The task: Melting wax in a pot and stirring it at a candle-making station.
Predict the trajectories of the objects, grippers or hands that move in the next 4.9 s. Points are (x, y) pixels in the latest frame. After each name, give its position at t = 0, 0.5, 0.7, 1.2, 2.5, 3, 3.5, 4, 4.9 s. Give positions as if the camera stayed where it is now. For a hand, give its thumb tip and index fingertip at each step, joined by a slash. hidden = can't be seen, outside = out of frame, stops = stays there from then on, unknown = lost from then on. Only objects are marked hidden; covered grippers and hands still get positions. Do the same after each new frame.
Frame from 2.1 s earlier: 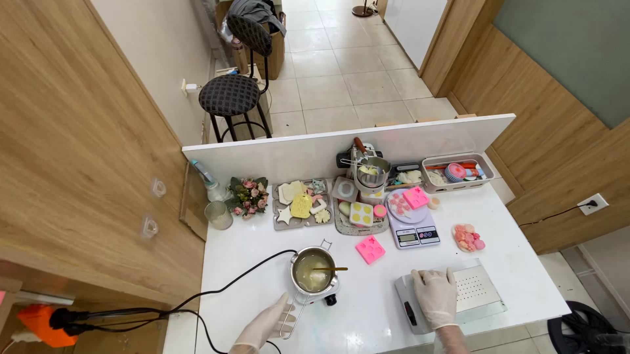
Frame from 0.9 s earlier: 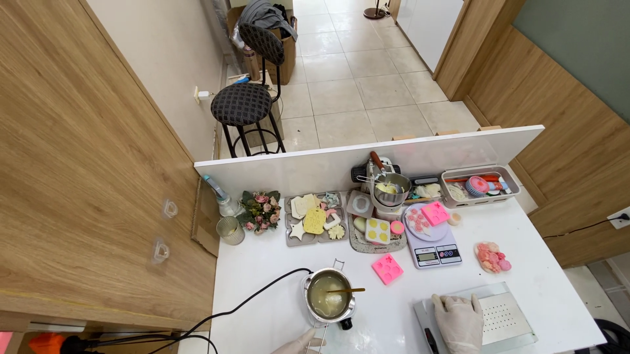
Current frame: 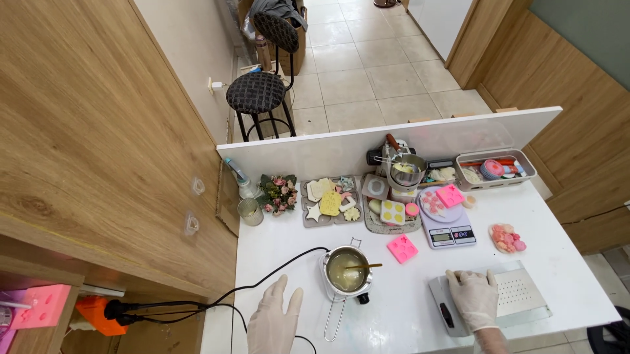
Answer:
left hand: (299, 293)/(281, 279) (274, 300)/(265, 281) (277, 303)/(264, 281) (281, 301)/(270, 282) (296, 298)/(286, 282) (303, 299)/(293, 285) (318, 252)/(311, 241) (389, 219)/(382, 205) (308, 231)/(281, 199)
right hand: (449, 275)/(454, 277) (451, 257)/(455, 256) (451, 237)/(453, 213) (383, 212)/(354, 201) (401, 226)/(383, 213) (571, 151)/(558, 143) (418, 294)/(416, 289) (435, 302)/(432, 298) (590, 268)/(629, 241)

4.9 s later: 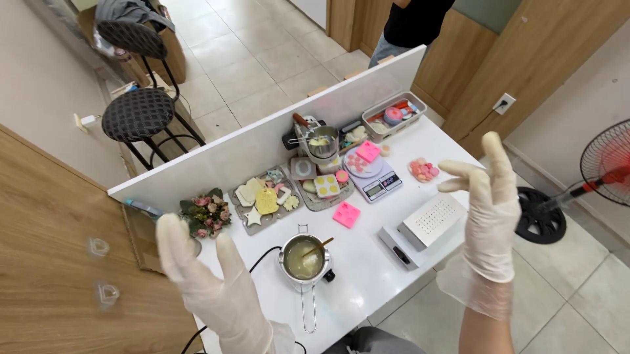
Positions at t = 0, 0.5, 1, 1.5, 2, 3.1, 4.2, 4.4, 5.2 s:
left hand: (226, 239)/(177, 221) (208, 251)/(135, 250) (207, 234)/(140, 221) (208, 229)/(182, 213) (247, 199)/(243, 209) (271, 185)/(220, 165) (288, 292)/(276, 290) (291, 285)/(297, 288) (301, 288)/(324, 291)
right hand: (471, 174)/(492, 140) (441, 174)/(439, 153) (375, 167)/(382, 135) (358, 169)/(359, 142) (347, 170)/(346, 152) (400, 144)/(401, 125) (331, 262)/(343, 236) (328, 258)/(341, 236) (327, 255)/(334, 248)

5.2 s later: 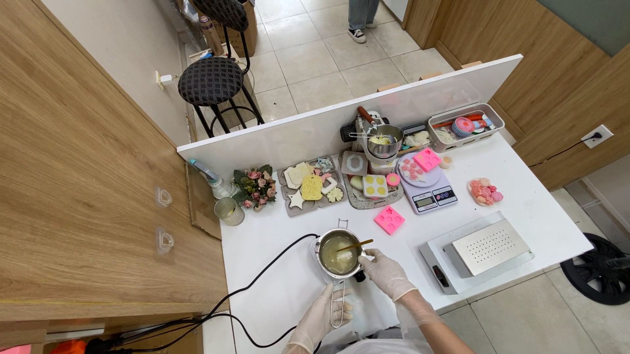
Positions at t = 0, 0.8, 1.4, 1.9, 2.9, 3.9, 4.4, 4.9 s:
gold stirring spoon: (355, 246) (354, 246) (348, 243) (335, 250) (337, 250) (348, 243) (346, 246) (346, 250)
right hand: (360, 259)/(368, 253) (357, 249)/(364, 257) (356, 235)/(363, 228) (342, 240)/(341, 240) (349, 241)/(346, 245) (364, 235)/(356, 241) (359, 236)/(352, 240) (359, 237)/(355, 246)

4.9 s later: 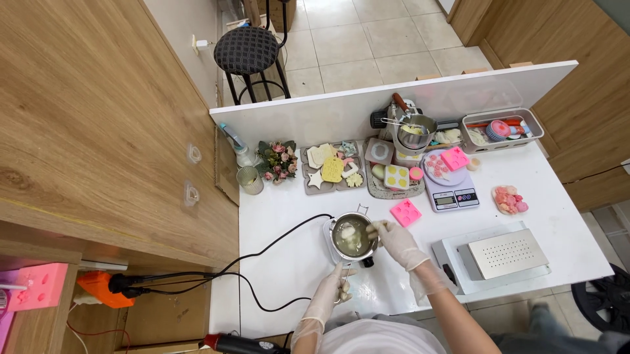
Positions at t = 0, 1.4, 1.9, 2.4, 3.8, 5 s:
left hand: (339, 264)/(356, 274) (338, 262)/(356, 272) (335, 259)/(351, 268) (336, 263)/(351, 272) (341, 262)/(357, 271) (324, 262)/(334, 268)
right hand: (375, 223)/(369, 231) (373, 225)/(366, 233) (377, 221)/(370, 229) (375, 224)/(367, 229) (374, 219)/(369, 223) (442, 216)/(446, 217)

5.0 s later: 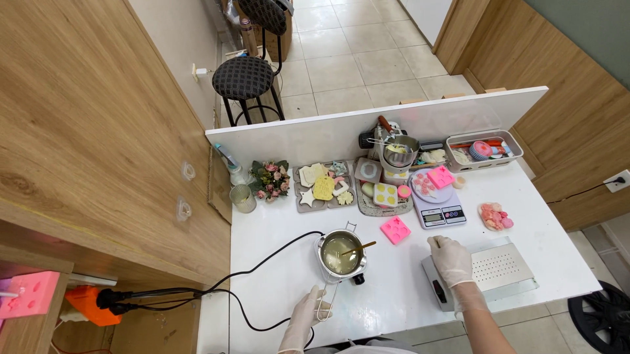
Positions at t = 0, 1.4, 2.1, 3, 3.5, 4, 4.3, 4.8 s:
left hand: (315, 288)/(325, 295) (315, 327)/(300, 316) (316, 298)/(311, 301) (327, 284)/(340, 298) (331, 286)/(348, 304) stops
right hand: (430, 240)/(434, 241) (434, 244)/(439, 248) (437, 243)/(440, 248) (436, 240)/(437, 247) (435, 240)/(439, 244) (370, 257)/(382, 247) (368, 251)/(364, 255) (363, 239)/(371, 236)

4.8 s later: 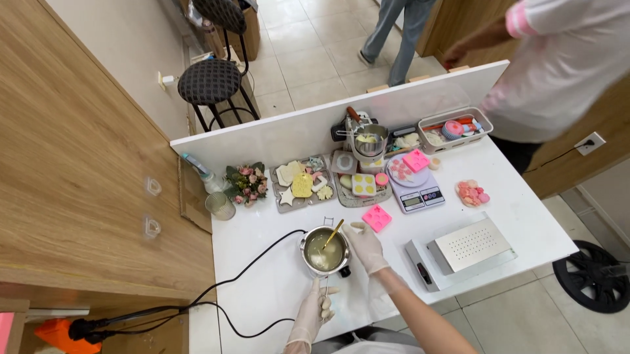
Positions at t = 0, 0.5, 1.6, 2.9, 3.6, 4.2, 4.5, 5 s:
gold stirring spoon: (333, 234) (333, 239) (317, 253) (344, 244) (342, 242) (332, 244) stops
right hand: (343, 229)/(353, 225) (338, 224)/(342, 224) (317, 250)/(320, 258) (351, 233)/(351, 252) (346, 230)/(347, 245) (333, 232)/(333, 249) (330, 231)/(329, 246) (328, 231)/(328, 246)

